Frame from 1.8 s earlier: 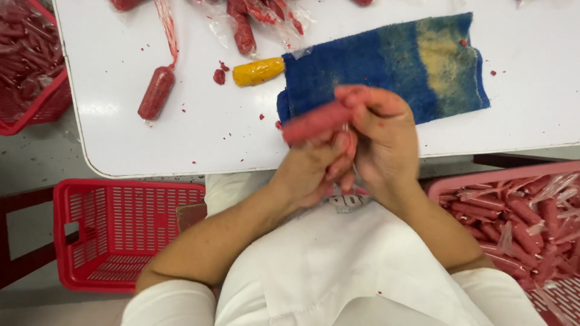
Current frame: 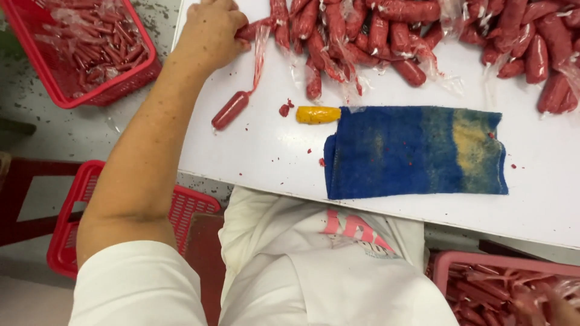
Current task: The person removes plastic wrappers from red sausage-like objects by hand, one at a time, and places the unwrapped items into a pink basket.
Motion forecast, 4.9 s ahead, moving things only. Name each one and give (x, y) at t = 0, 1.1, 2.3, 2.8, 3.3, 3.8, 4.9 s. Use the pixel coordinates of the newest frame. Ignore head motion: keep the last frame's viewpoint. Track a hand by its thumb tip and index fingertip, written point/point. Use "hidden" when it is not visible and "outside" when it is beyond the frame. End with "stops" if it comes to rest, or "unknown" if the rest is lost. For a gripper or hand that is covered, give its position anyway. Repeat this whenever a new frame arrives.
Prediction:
red sausage in clear plastic casing: (253, 31) (406, 179) (366, 210) (366, 172) (394, 163) hidden hidden
left hand: (243, 41)/(238, 37) (411, 151)/(437, 116) (341, 246)/(342, 251) (381, 166)/(377, 182) (388, 168)/(374, 187) (396, 198)/(380, 175) (311, 64)/(305, 64)

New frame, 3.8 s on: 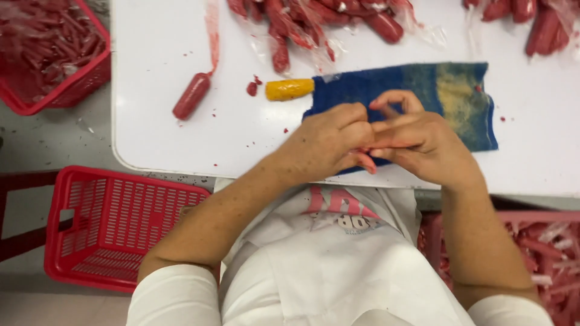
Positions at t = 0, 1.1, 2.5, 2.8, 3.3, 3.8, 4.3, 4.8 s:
red sausage in clear plastic casing: hidden outside (337, 155) (338, 157) (277, 116) (307, 128) (338, 142) (356, 136)
left hand: (379, 169)/(362, 145) (277, 25)/(269, 27) (352, 172)/(356, 131) (338, 160)/(334, 153) (296, 121)/(315, 49) (243, 69)/(245, 59) (311, 99)/(323, 113) (323, 184)/(324, 195)
right hand: (371, 154)/(362, 148) (487, 258)/(488, 228) (366, 137)/(363, 154) (352, 139)/(360, 128) (350, 62)/(353, 55) outside (345, 106)/(342, 135) (352, 176)/(332, 173)

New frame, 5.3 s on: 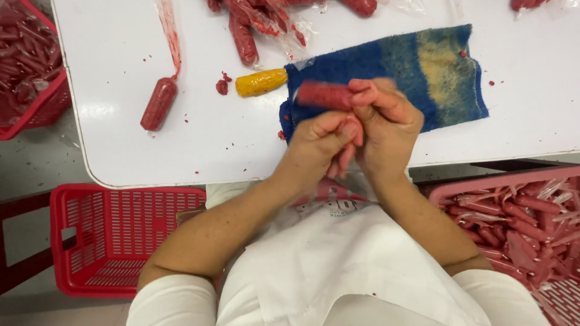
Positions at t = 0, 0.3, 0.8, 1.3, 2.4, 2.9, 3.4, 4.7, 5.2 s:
red sausage in clear plastic casing: (324, 95) (340, 128) (326, 117) (394, 166) hidden hidden hidden hidden hidden
red sausage in clear plastic casing: hidden hidden hidden hidden (329, 96) (323, 106) (347, 88) hidden hidden
left hand: (355, 123)/(361, 135) (359, 147)/(344, 123) (337, 116)/(310, 75) (334, 33)/(339, 24) (378, 13)/(394, 37) outside/(425, 9) (373, 103)/(356, 59) (319, 107)/(326, 64) (261, 126)/(271, 37)
right hand: (352, 99)/(355, 99) (346, 134)/(342, 135) (340, 110)/(350, 103) (386, 150)/(373, 141) (353, 66)/(351, 75) (339, 96)/(322, 103) (371, 64)/(381, 54) (331, 98)/(325, 102) (277, 84)/(302, 81)

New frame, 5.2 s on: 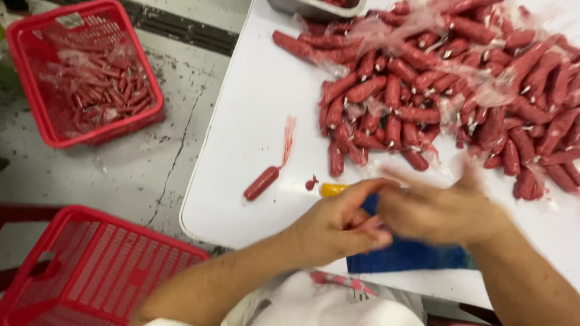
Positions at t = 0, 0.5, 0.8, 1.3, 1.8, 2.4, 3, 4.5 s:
red sausage in clear plastic casing: hidden hidden hidden hidden (403, 322) (398, 273) (395, 235) hidden
left hand: (385, 240)/(396, 185) (330, 181)/(333, 179) (353, 183)/(375, 164) (341, 252)/(344, 188) (381, 293)/(390, 294) (419, 245)/(403, 250) (412, 248)/(392, 214) (364, 249)/(377, 225)
right hand: (384, 210)/(393, 210) (359, 13)/outside (361, 191)/(363, 192) (400, 233)/(391, 238) (450, 325)/outside (406, 251)/(411, 258) (401, 229)/(414, 229) (434, 238)/(391, 198)

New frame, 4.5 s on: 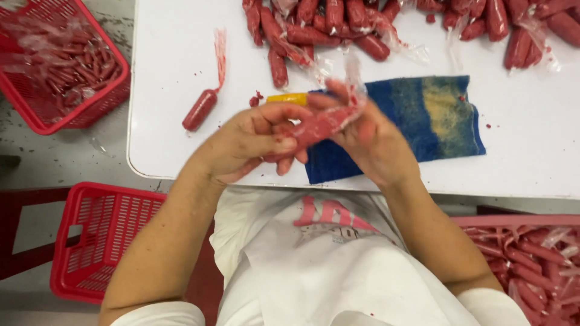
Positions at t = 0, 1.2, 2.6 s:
red sausage in clear plastic casing: (310, 131) (347, 143) (342, 112)
left hand: (294, 146)/(312, 120) (375, 91)/(366, 114) (356, 144)/(349, 161)
right hand: (364, 115)/(328, 87) (355, 144)/(347, 159) (369, 142)/(365, 146)

